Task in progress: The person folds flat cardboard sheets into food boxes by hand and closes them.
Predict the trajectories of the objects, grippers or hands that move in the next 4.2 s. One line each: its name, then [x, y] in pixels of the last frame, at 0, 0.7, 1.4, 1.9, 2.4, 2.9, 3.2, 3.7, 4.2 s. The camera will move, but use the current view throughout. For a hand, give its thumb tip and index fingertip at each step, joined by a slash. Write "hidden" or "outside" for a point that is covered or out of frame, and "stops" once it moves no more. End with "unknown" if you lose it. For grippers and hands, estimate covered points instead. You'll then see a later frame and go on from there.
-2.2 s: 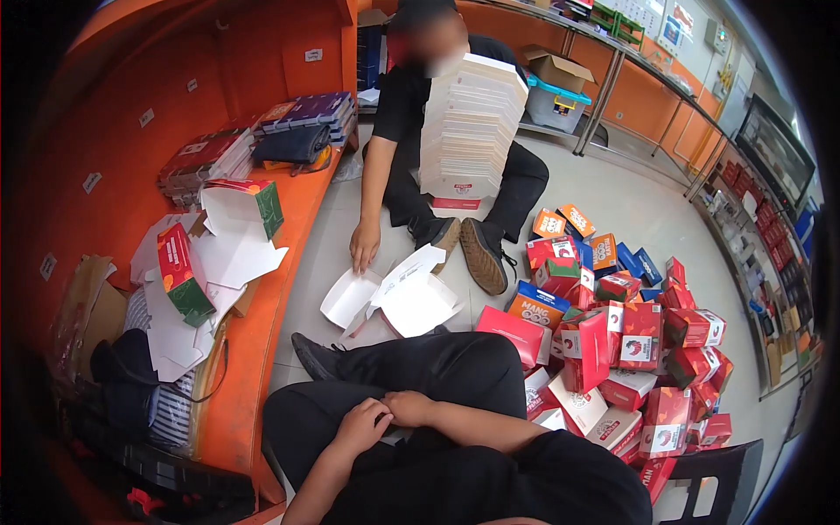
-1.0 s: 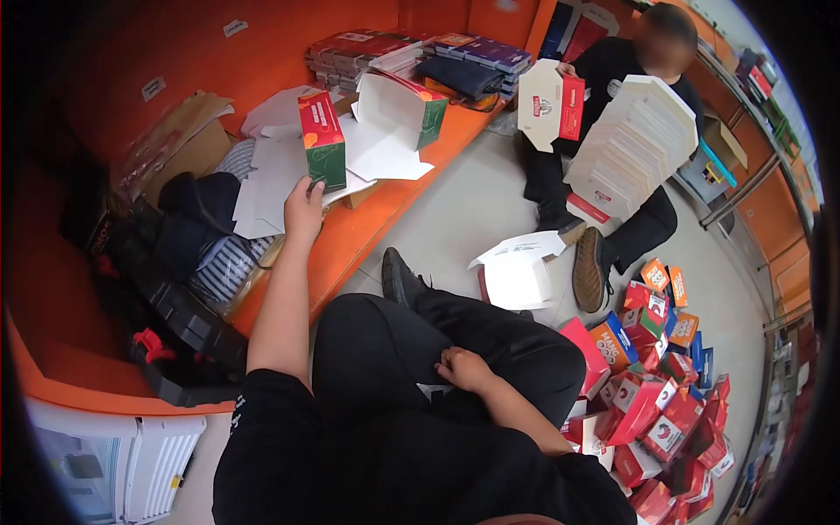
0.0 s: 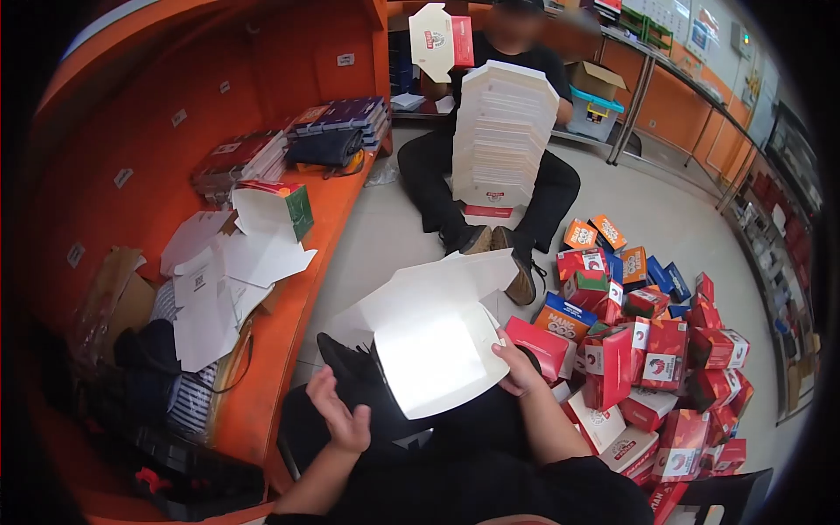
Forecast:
red and green cardboard food box: [430, 339] [398, 362] [389, 370] [359, 358] [388, 367] [414, 350] [414, 360] [400, 390] [343, 351]
left hand: [368, 410]/[325, 374] [353, 371]/[349, 352] [346, 385]/[343, 365] [354, 382]/[317, 349] [400, 401]/[362, 352] [404, 393]/[363, 350] [404, 422]/[352, 363] [388, 431]/[355, 376] [314, 385]/[310, 370]
right hand: [491, 344]/[484, 324] [458, 345]/[441, 340] [447, 348]/[432, 346] [427, 368]/[423, 349] [403, 359]/[407, 365] [398, 368]/[407, 377] [386, 394]/[387, 378] [360, 416]/[353, 395] [421, 402]/[418, 388]

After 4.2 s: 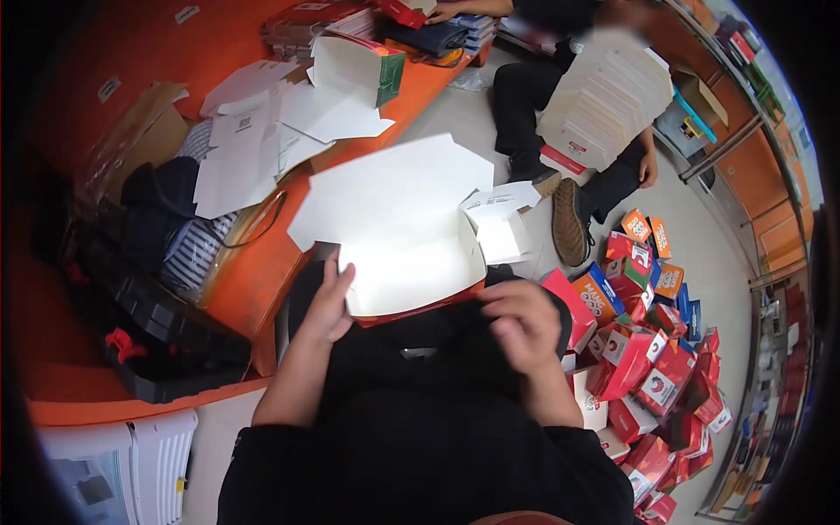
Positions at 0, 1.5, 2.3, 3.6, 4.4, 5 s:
red and green cardboard food box: [400, 236] [450, 257] [440, 274] [369, 313] [363, 330] [389, 361]
left hand: [353, 264]/[348, 246] [374, 234]/[389, 225] [404, 225]/[408, 220] [290, 275]/[289, 276] [297, 304]/[293, 288] [357, 329]/[353, 323]
right hand: [489, 324]/[490, 307] [496, 216]/[487, 207] [479, 239]/[461, 238] [397, 244]/[391, 237] [388, 273]/[377, 266] [384, 321]/[386, 311]

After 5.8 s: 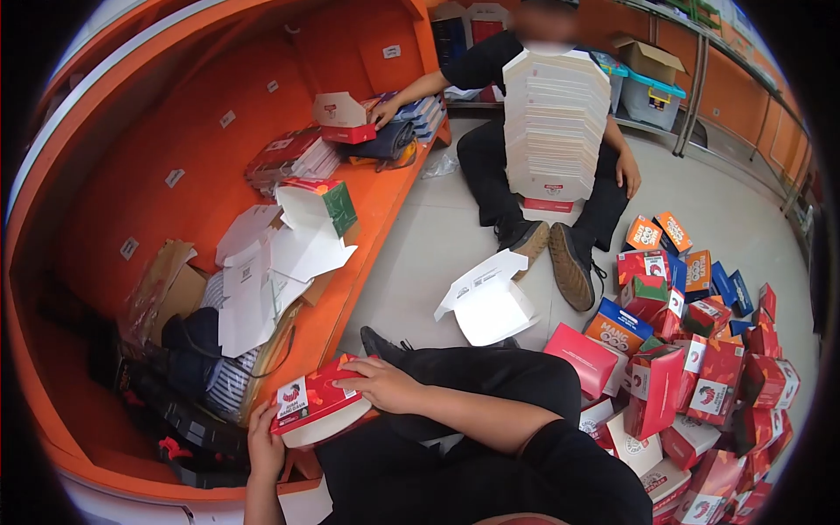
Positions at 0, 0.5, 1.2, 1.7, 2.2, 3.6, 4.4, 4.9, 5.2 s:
red and green cardboard food box: [322, 402] [323, 400] [328, 410] [320, 420] [316, 418] [319, 363] [365, 325] [376, 327] [338, 323]
left hand: [273, 425]/[274, 406] [302, 425]/[278, 402] [305, 440]/[283, 412] [280, 430]/[278, 416] [281, 429]/[266, 409] [287, 398]/[284, 380] [379, 356]/[359, 313] [381, 335]/[353, 300] [276, 311]/[264, 295]
right hand: [364, 389]/[337, 382] [356, 399]/[349, 357] [358, 400]/[346, 362] [354, 410]/[345, 375] [351, 409]/[346, 378] [358, 365]/[358, 332] [369, 362]/[372, 289] [370, 355]/[371, 300] [377, 350]/[374, 290]

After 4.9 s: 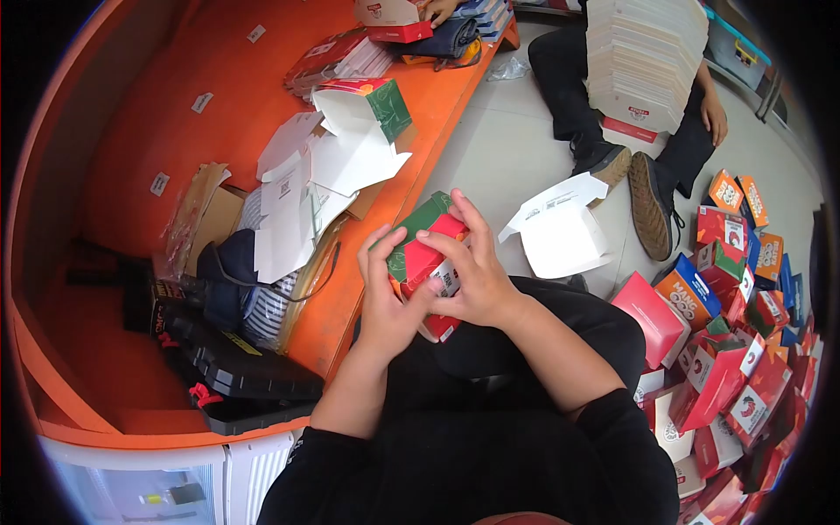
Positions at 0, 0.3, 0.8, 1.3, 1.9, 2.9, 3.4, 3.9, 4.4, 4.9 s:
red and green cardboard food box: [428, 262] [381, 254] [403, 205] [391, 217] [778, 377] [750, 401] stops
red and green cardboard food box: [360, 121] [360, 121] [360, 121] [360, 121] [360, 121] [360, 117] [455, 141] [458, 215] [390, 265] [297, 278]
red and green cardboard food box: hidden hidden hidden hidden hidden hidden hidden [522, 216] [466, 165] [401, 114]
left hand: [434, 277]/[400, 231] [300, 246]/[289, 224] [393, 256]/[365, 222] [373, 271]/[352, 233] [500, 354]/[514, 330] [368, 104]/[366, 102] [449, 154]/[448, 157] [498, 276]/[481, 274] [397, 369]/[381, 349] [329, 378]/[324, 379]
right hand: [418, 299]/[423, 234] [427, 296]/[428, 215] [429, 252]/[457, 198] [419, 288]/[442, 205] [759, 418]/[760, 414] [513, 277]/[513, 267] [524, 211]/[531, 189] [512, 242]/[533, 196] [490, 267]/[500, 239] [442, 137]/[463, 134]

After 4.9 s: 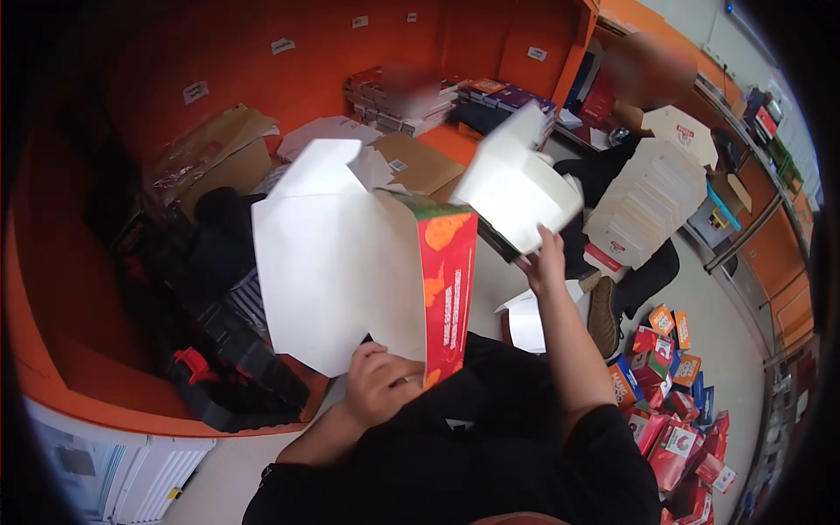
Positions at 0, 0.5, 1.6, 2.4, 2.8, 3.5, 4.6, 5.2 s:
red and green cardboard food box: [374, 276] [397, 292] [509, 336] [517, 376] [524, 360] [523, 373] [428, 389] [428, 390]
red and green cardboard food box: [517, 190] [408, 176] stops
left hand: [416, 383]/[418, 382] [426, 380]/[440, 374] [474, 313]/[474, 297] [484, 319]/[488, 336] [476, 324]/[496, 311] [512, 331]/[513, 316] [394, 354]/[397, 340] [383, 371]/[403, 366]
right hand: [541, 224]/[542, 225] [537, 234]/[494, 232] [594, 325]/[576, 311] [645, 384]/[610, 325] [587, 332]/[576, 326] [598, 358]/[588, 346] [490, 356]/[489, 329] [490, 361]/[482, 352]

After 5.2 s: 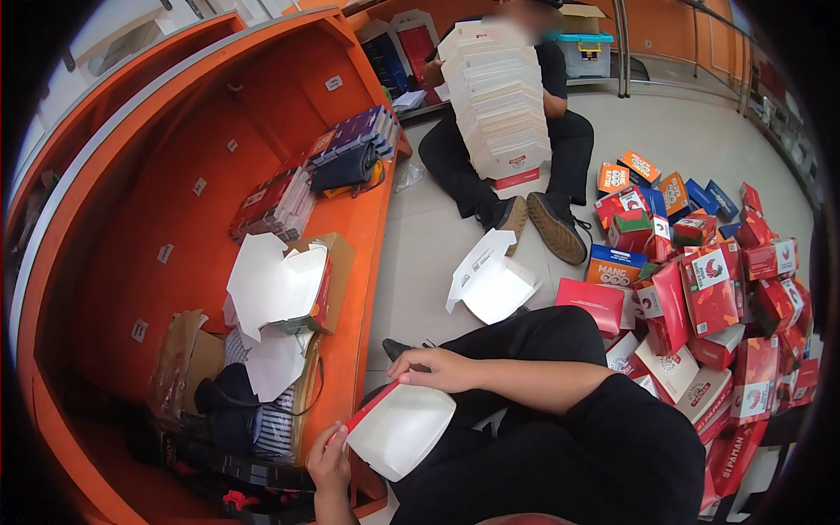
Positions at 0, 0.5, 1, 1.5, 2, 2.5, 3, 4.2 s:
red and green cardboard food box: [396, 427] [390, 436] [390, 443] [392, 456] [383, 445] [379, 422] [391, 406] [387, 409]
left hand: [336, 437]/[342, 426] [333, 443]/[333, 433] [339, 443]/[334, 442] [359, 444]/[350, 443] [330, 455]/[326, 447] [361, 457]/[341, 437] [368, 440]/[337, 418] [343, 439]/[338, 418]
right hand: [401, 381]/[396, 378] [389, 394]/[384, 387] [388, 403]/[387, 397] [370, 429]/[370, 426] [408, 394]/[392, 388] [428, 404]/[407, 394] [428, 395]/[416, 372] [430, 404]/[413, 372]

